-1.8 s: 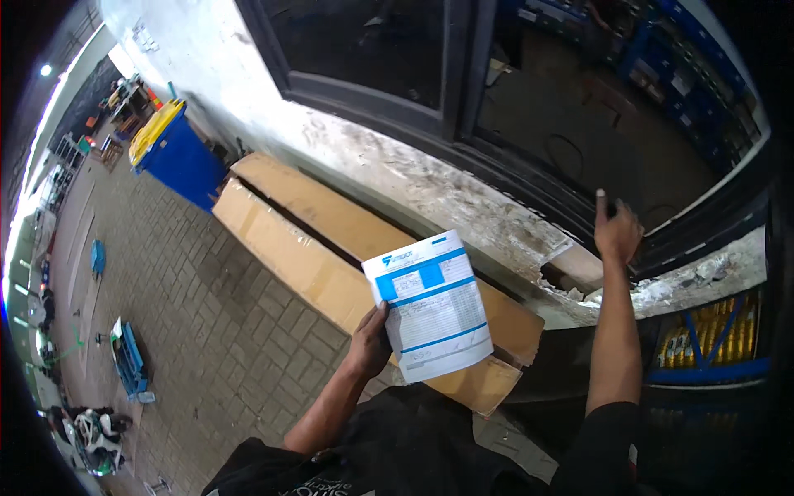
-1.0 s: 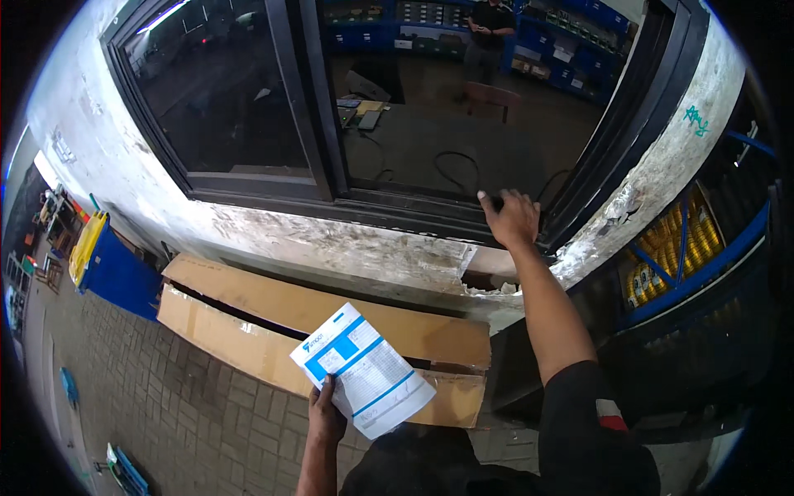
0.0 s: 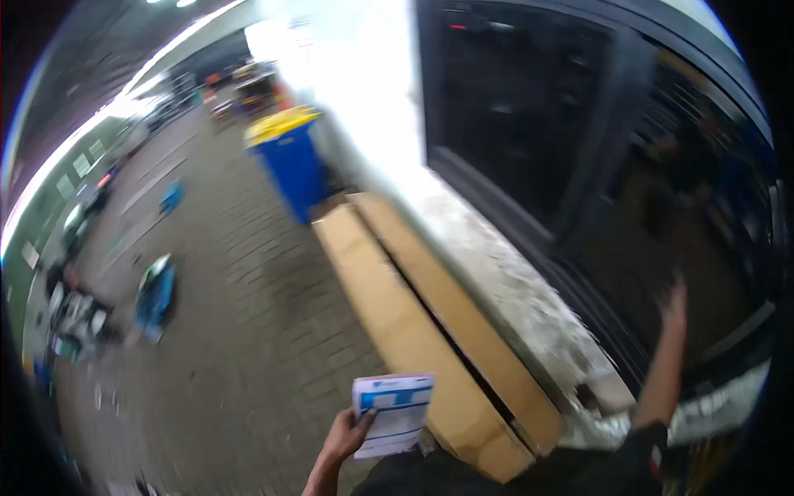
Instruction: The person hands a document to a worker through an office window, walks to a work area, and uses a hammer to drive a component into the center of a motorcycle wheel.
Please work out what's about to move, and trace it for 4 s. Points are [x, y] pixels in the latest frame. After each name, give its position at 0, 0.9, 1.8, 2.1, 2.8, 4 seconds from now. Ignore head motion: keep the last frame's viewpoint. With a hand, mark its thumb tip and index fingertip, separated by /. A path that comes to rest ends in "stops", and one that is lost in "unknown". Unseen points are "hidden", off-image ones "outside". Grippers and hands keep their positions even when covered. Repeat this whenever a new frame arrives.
white and blue paper document: [392, 414] [368, 417] [344, 432] [336, 441] hidden hidden
left hand: [373, 411]/[373, 414] [355, 413]/[347, 413] [331, 429]/[321, 429] [322, 439]/[307, 436] [325, 430]/[309, 434] [318, 453]/[311, 459]
right hand: [678, 274]/[674, 270] [634, 236]/[637, 253] [625, 270]/[627, 266] [599, 291]/[601, 275] [584, 308]/[587, 297] [657, 200]/[670, 200]

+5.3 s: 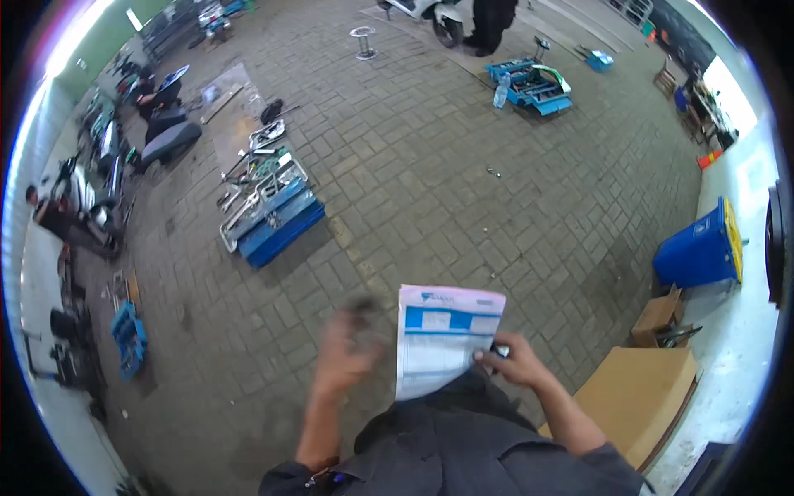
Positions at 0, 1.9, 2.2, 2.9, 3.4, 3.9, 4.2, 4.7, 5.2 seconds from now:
white and blue paper document: [444, 337] [331, 50] [300, 36] [226, 14] [220, 6] outside outside [214, 1] [214, 9]
small blue bearing boxes: [500, 351] hidden hidden [237, 10] outside outside outside stops
right hand: [477, 359]/[478, 349] [320, 54]/[329, 57] [298, 34]/[303, 35] [232, 12]/[235, 15] [226, 1]/[224, 2] outside outside outside outside

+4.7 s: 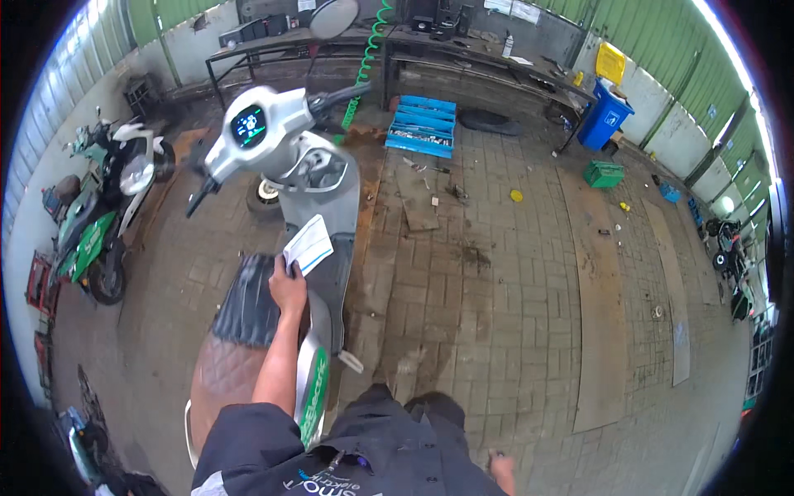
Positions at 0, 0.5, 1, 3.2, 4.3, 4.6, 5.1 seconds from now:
white and blue paper document: [308, 246] [331, 194] hidden hidden hidden hidden hidden
small blue bearing boxes: [521, 419] [540, 261] [534, 168] [328, 48] [345, 135] hidden hidden
large chrome socket: hidden hidden hidden [399, 110] [272, 93] [264, 103] [322, 102]
left hand: [298, 263]/[289, 256] [321, 209]/[317, 206] [348, 247]/[336, 251] [333, 52]/[327, 47] [347, 119]/[351, 136] [349, 111]/[356, 126] [363, 103]/[374, 105]
right hand: [489, 451]/[498, 452] [526, 339]/[531, 339] [528, 158]/[528, 163] [400, 107]/[397, 114] [271, 88]/[269, 98] [263, 98]/[261, 108] [320, 102]/[318, 108]

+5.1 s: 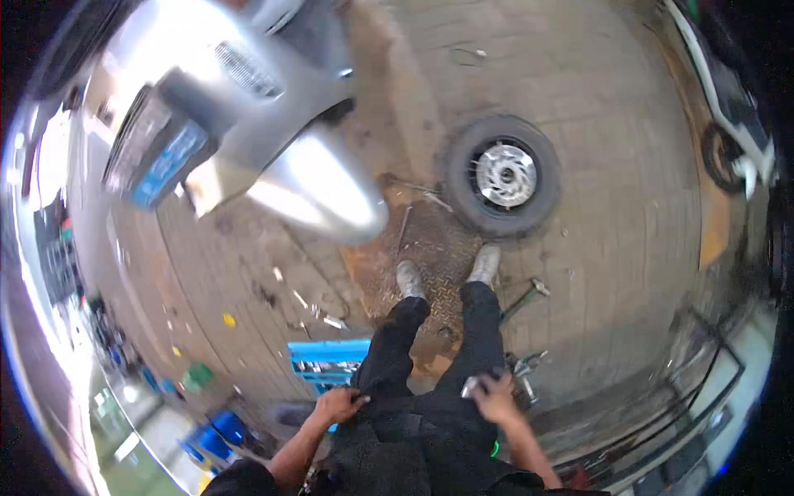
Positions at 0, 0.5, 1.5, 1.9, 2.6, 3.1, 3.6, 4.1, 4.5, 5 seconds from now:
small blue bearing boxes: hidden hidden hidden hidden hidden hidden [317, 363] [438, 271] [476, 175] [449, 170]
large chrome socket: [473, 388] [526, 409] hidden hidden hidden hidden hidden hidden hidden hidden
chrome socket: hidden hidden hidden hidden hidden [326, 361] [318, 346] [472, 266] [554, 232] [558, 240]
left hand: [368, 402]/[355, 400] [432, 443]/[430, 433] [335, 370]/[325, 373] [315, 370]/[308, 369] [320, 362]/[309, 362] [330, 363]/[322, 363] [304, 355]/[306, 348] [453, 268]/[454, 254] [478, 163]/[479, 166] [445, 151]/[457, 167]
right hand: [474, 387]/[483, 373] [519, 406]/[522, 390] [526, 239]/[533, 226] [573, 305]/[577, 294] [588, 316]/[589, 307] [588, 303]/[590, 297] [521, 281]/[529, 262] [469, 278]/[472, 258] [549, 237]/[559, 228] [553, 240]/[561, 233]

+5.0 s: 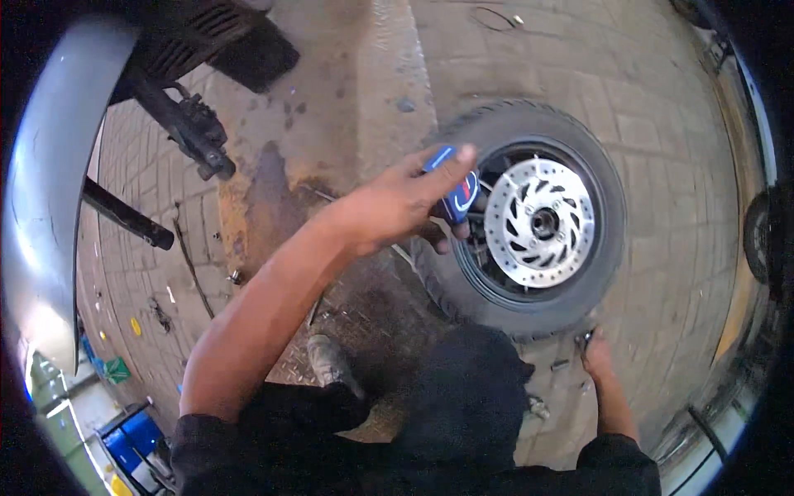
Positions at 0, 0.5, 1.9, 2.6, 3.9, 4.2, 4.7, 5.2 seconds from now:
small blue bearing boxes: [453, 186] [539, 195] hidden [477, 204] hidden [391, 283] [400, 294] [428, 275]
chrome socket: [583, 339] [575, 363] hidden hidden hidden hidden hidden hidden
left hand: [457, 125]/[477, 186] [571, 170]/[557, 191] [433, 371]/[459, 298] [475, 311]/[488, 236] [514, 286]/[532, 208] [403, 335]/[397, 269] [433, 313]/[402, 278] [438, 289]/[438, 257]
right hand: [580, 341]/[593, 330] [608, 282]/[624, 237] [501, 291]/[526, 267] [538, 225]/[559, 150] [549, 246]/[547, 203] [429, 314]/[470, 254] [438, 321]/[483, 273] [466, 333]/[509, 259]

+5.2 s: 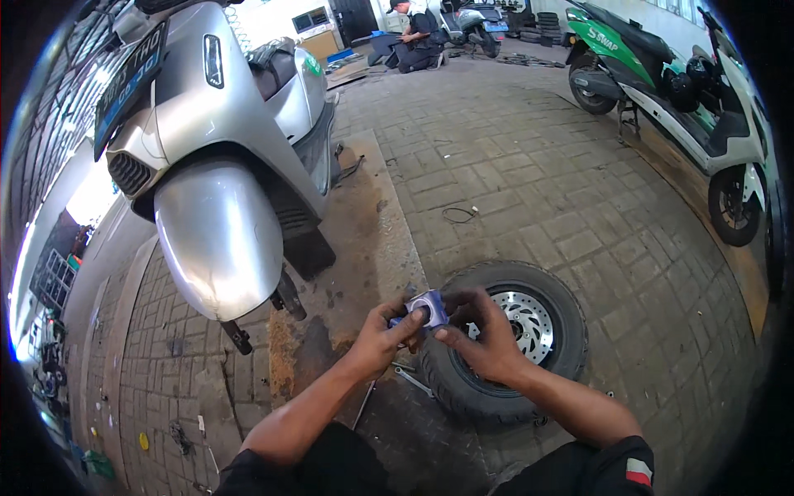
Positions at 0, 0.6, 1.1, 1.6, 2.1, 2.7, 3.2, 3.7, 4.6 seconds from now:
small blue bearing boxes: [421, 312] [406, 326] [411, 324] [416, 340] [413, 326] [423, 328] [401, 325] [407, 328] [411, 354]
left hand: [423, 309]/[426, 314] [410, 322]/[415, 319] [418, 323]/[419, 317] [427, 341]/[426, 330] [416, 322]/[424, 317] [412, 310]/[430, 317] [399, 308]/[417, 306] [403, 316]/[421, 312] [418, 356]/[410, 331]
right hand: [440, 329]/[453, 304] [418, 350]/[425, 304] [429, 347]/[436, 310] [435, 367]/[445, 319] [431, 350]/[437, 313] [431, 351]/[450, 328] [441, 332]/[445, 310] [438, 329]/[439, 314] [439, 341]/[412, 346]

